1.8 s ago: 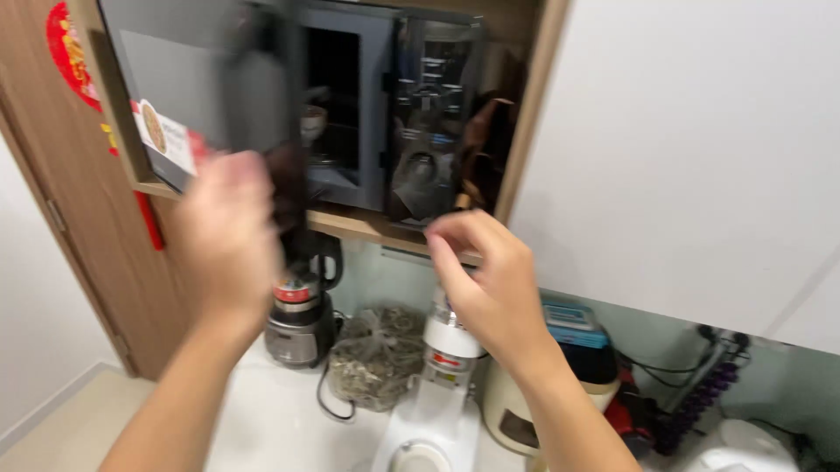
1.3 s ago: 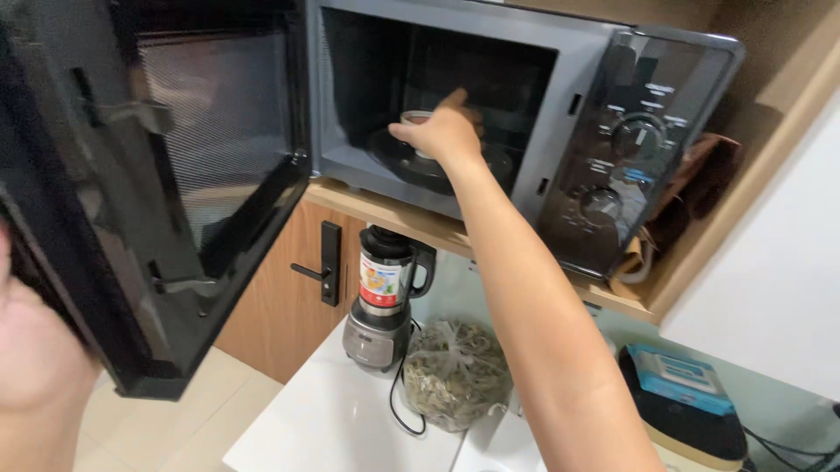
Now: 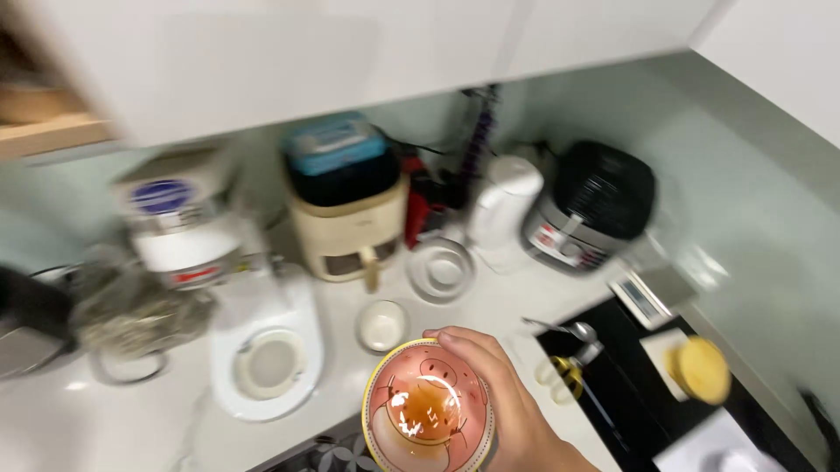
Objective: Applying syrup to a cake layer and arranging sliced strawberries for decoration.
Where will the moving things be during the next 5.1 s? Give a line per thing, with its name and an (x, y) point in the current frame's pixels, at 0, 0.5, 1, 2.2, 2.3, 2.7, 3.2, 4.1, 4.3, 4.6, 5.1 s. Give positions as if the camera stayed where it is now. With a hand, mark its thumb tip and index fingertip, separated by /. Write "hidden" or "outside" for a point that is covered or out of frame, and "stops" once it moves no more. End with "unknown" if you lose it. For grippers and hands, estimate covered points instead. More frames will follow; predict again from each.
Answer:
small pink bowl with yellow rim: (428, 408) (573, 437) (666, 437) (710, 432) (712, 432) (706, 432) stops
metal spoon: (562, 328) (562, 328) (531, 326) (696, 393) (680, 398) (684, 388) (691, 396) (700, 397) (701, 399) (699, 386) (701, 395)
right hand: (415, 454)/(449, 337) outside/(587, 401) (610, 457)/(693, 427) (653, 449)/(744, 424) (655, 449)/(748, 426) (647, 445)/(748, 430) (644, 447)/(741, 431) stops

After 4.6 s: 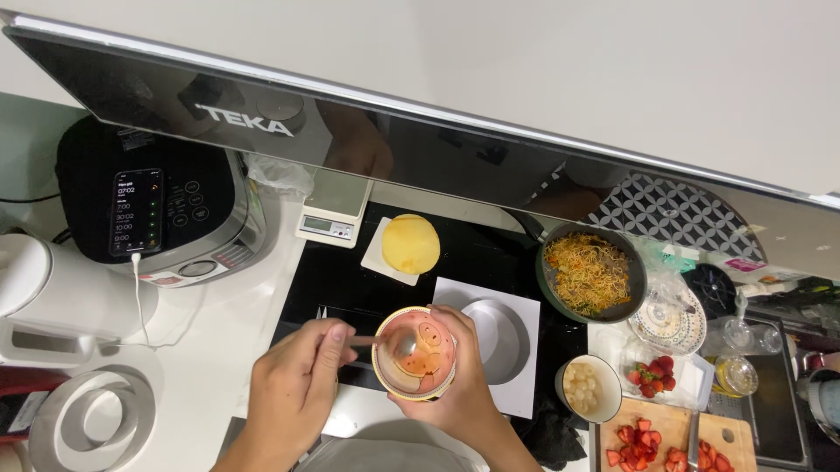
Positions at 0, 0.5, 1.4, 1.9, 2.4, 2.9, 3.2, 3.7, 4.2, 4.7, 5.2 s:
small pink bowl with yellow rim: (415, 353) (413, 353) (412, 356) (412, 355) (414, 353) (416, 348) (416, 347) (414, 347) (415, 346) (366, 334) (339, 321)
metal spoon: (367, 341) (377, 342) (373, 355) (361, 337) (372, 327) (369, 356) (367, 344) (354, 352) (376, 368) (321, 333) (296, 315)
left hand: (343, 335)/(349, 336) (342, 335)/(348, 336) (339, 333)/(346, 336) (340, 334)/(347, 335) (341, 343)/(344, 336) (321, 346)/(339, 350) (309, 359)/(329, 351) (294, 384)/(308, 372) (320, 428)/(325, 393) (303, 378)/(305, 359) (290, 345)/(292, 330)
right hand: (392, 398)/(436, 314) (391, 401)/(435, 312) (391, 403)/(436, 312) (391, 403)/(435, 313) (393, 398)/(436, 310) (397, 384)/(435, 310) (397, 383)/(436, 306) (393, 383)/(437, 307) (392, 379)/(438, 305) (357, 370)/(386, 294) (329, 350)/(359, 290)

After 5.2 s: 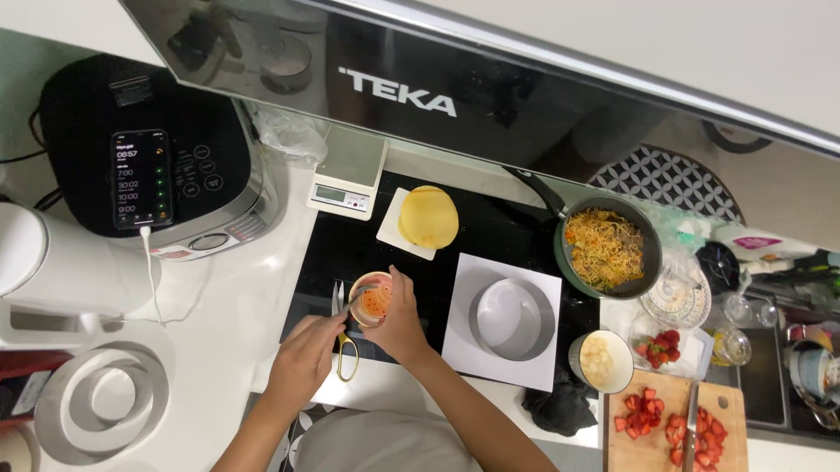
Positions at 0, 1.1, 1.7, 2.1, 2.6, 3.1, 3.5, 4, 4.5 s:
large round yellow cake layer: (428, 216) (428, 220) (465, 232) (511, 295) (634, 384) (684, 442) (721, 462) (731, 470) outside
gray cutlery drawer: hidden hidden hidden hidden (395, 417) (409, 401) (413, 447) (422, 460) (426, 469)
left hand: (334, 329)/(337, 314) (310, 305)/(319, 307) (302, 305)/(316, 307) (308, 309)/(316, 307) (404, 433)/(407, 409) (469, 446)/(473, 409) outside/(470, 470) outside outside
right hand: (360, 328)/(391, 266) (438, 214)/(447, 213) (497, 227)/(477, 218) (549, 304)/(528, 285) (673, 406)/(648, 373) (731, 454)/(687, 411) outside/(730, 436) outside/(744, 448) outside/(726, 450)

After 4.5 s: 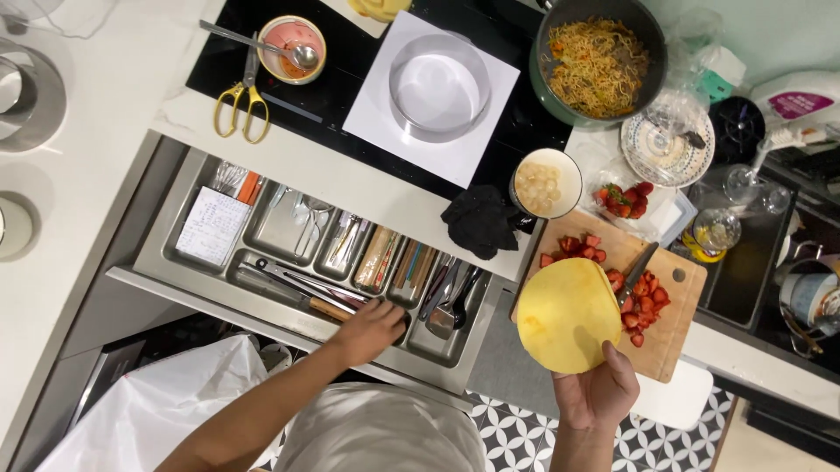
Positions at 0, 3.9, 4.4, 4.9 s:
large round yellow cake layer: (568, 316) (792, 425) (726, 271) (637, 170)
red silicone pastry brush: hidden hidden (505, 129) (427, 125)
right hand: (610, 344)/(594, 305) outside/(819, 420) (778, 297)/(739, 258) (700, 186)/(672, 158)

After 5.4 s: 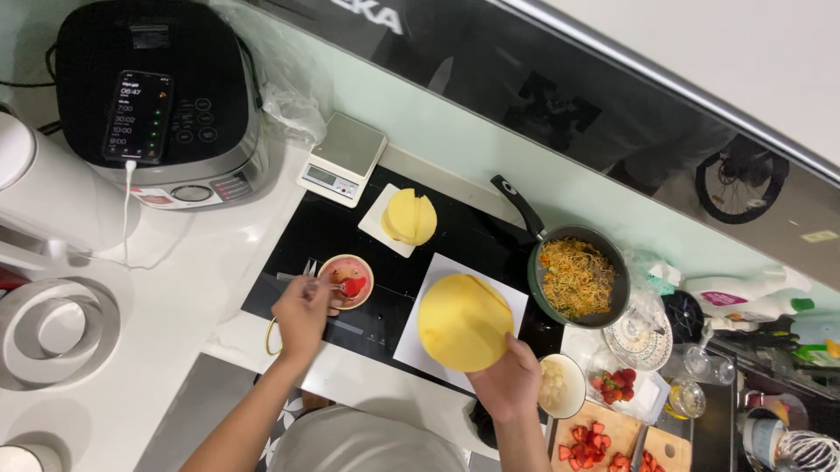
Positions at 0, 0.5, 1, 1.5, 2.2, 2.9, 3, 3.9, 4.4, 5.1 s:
large round yellow cake layer: (465, 323) (442, 312) (460, 312) (449, 316) (443, 317) (434, 303) (442, 301) (438, 295) (459, 291) (449, 294)
red silicone pastry brush: (335, 288) (389, 279) (322, 268) (328, 276) (316, 264) (357, 290) (334, 262) (396, 293) (329, 260) (362, 270)
left hand: (328, 277)/(328, 281) (377, 270)/(375, 274) (311, 261)/(310, 271) (326, 272)/(319, 271) (309, 259)/(307, 263) (337, 276)/(338, 279) (319, 259)/(320, 265) (367, 277)/(367, 286) (324, 253)/(322, 260) (338, 253)/(337, 266)
right hand: (516, 334)/(488, 308) (504, 306)/(453, 287) (503, 314)/(471, 292) (483, 322)/(463, 298) (479, 322)/(457, 297) (477, 302)/(447, 280) (483, 302)/(455, 278) (487, 294)/(454, 272) (511, 293)/(472, 274) (505, 293)/(462, 273)

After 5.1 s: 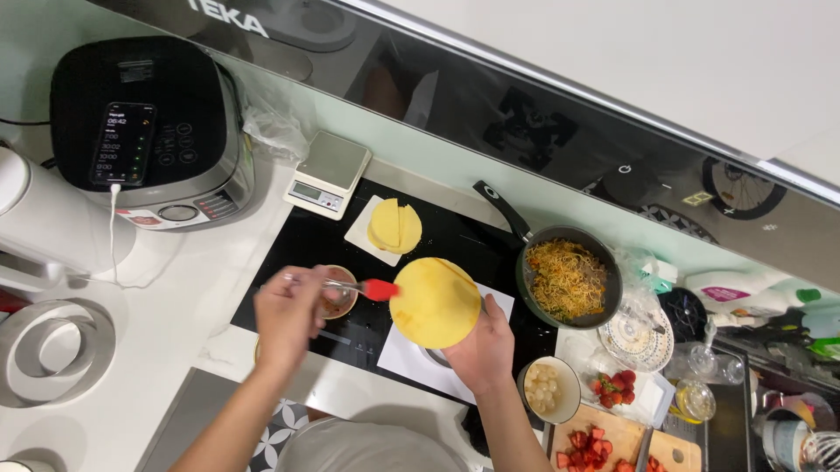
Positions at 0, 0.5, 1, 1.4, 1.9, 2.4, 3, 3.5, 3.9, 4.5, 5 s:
large round yellow cake layer: (434, 302) (430, 298) (439, 302) (447, 305) (433, 299) (435, 294) (448, 312) (421, 321) (434, 314) (433, 314) (410, 320)
red silicone pastry brush: (348, 286) (406, 305) (343, 287) (309, 286) (368, 299) (387, 320) (307, 281) (358, 292) (343, 302) (307, 279) (390, 305)
left hand: (322, 272)/(324, 284) (385, 298)/(384, 304) (330, 280)/(332, 285) (310, 275)/(303, 279) (334, 281)/(337, 289) (359, 298)/(360, 304) (305, 274)/(299, 278) (323, 280)/(327, 291) (314, 284)/(318, 290) (299, 271)/(298, 277) (365, 287)/(368, 294)
right hand: (489, 296)/(447, 281) (487, 292)/(442, 276) (492, 296)/(450, 280) (504, 301)/(460, 285) (493, 296)/(446, 280) (494, 295)/(449, 275) (517, 308)/(463, 285) (488, 298)/(428, 288) (500, 295)/(442, 282) (499, 297)/(444, 286) (473, 294)/(415, 290)

